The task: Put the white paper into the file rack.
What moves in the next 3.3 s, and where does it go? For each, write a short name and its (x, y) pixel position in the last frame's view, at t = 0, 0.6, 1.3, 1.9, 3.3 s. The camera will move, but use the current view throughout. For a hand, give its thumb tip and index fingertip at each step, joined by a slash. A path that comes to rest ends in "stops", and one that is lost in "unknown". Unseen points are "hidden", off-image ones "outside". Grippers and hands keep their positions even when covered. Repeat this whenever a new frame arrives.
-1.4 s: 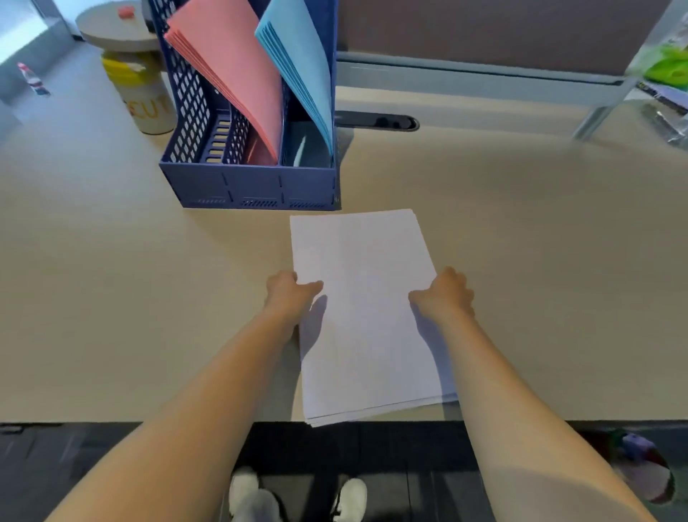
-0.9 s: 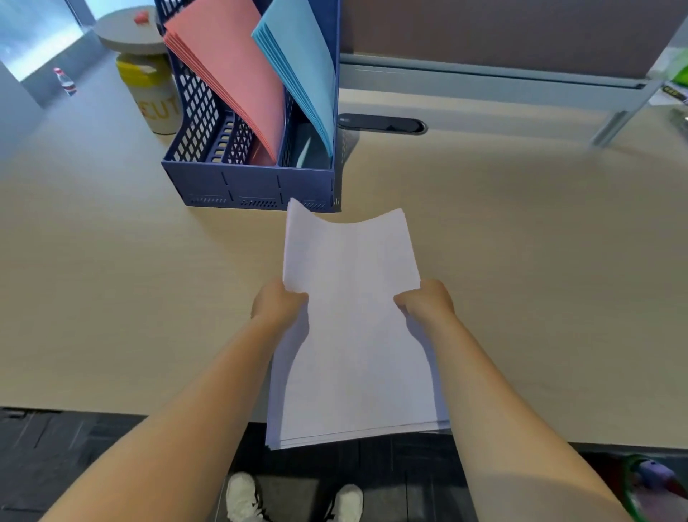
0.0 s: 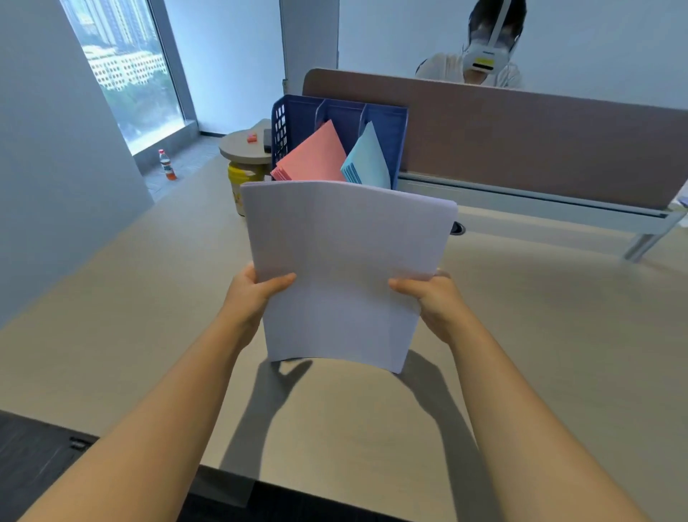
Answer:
stack of white paper: (344, 274) (326, 278) (200, 250) (252, 218) (283, 140)
left hand: (290, 277)/(290, 259) (273, 293)/(276, 283) (168, 247)/(172, 239) (211, 234)/(224, 235) (247, 244)/(264, 233)
right hand: (386, 283)/(385, 269) (367, 281)/(362, 272) (240, 237)/(242, 234) (278, 193)/(276, 201) (311, 149)/(317, 142)

